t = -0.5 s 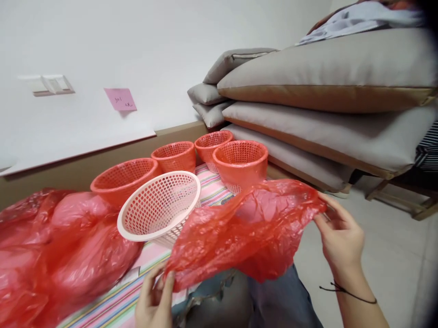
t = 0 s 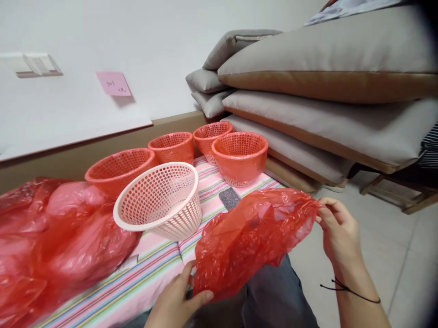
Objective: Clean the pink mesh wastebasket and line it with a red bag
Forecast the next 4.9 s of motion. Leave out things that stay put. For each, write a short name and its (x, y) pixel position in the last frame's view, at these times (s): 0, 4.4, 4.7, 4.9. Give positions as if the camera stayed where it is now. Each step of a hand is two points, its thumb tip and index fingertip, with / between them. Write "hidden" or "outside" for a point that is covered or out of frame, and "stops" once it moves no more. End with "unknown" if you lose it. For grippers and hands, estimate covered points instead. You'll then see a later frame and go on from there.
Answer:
pale pink mesh wastebasket: (162, 202) (191, 277) (174, 264) (168, 257)
red plastic liner bag: (252, 237) (187, 255) (177, 250) (170, 245)
left hand: (205, 287)/(203, 264) (153, 301)/(162, 283) (138, 290)/(145, 279) (129, 284)/(137, 273)

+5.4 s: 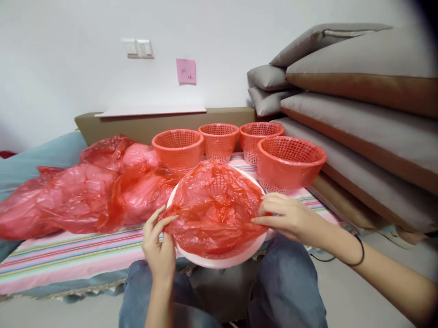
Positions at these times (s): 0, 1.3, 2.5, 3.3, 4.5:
pale pink mesh wastebasket: (218, 220) (217, 211) (215, 210) (223, 222) (218, 220)
red plastic liner bag: (215, 210) (216, 205) (213, 207) (223, 221) (218, 218)
left hand: (166, 228)/(176, 219) (192, 233)/(176, 229) (195, 240)/(183, 232) (169, 207)/(171, 209) (172, 177)/(167, 176)
right hand: (265, 225)/(256, 229) (257, 244)/(251, 246) (260, 204)/(262, 209) (238, 183)/(238, 174) (228, 166)/(228, 168)

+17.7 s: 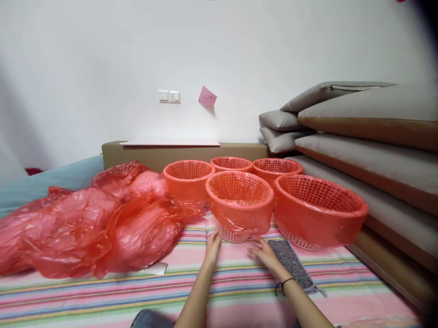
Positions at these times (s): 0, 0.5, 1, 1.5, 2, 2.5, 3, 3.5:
left hand: (224, 231)/(223, 228) (211, 260)/(203, 259) (226, 286)/(203, 249) (223, 281)/(203, 243) (231, 281)/(207, 240) stops
right hand: (249, 246)/(251, 239) (245, 257)/(250, 257) (228, 280)/(241, 238) (237, 281)/(250, 238) stops

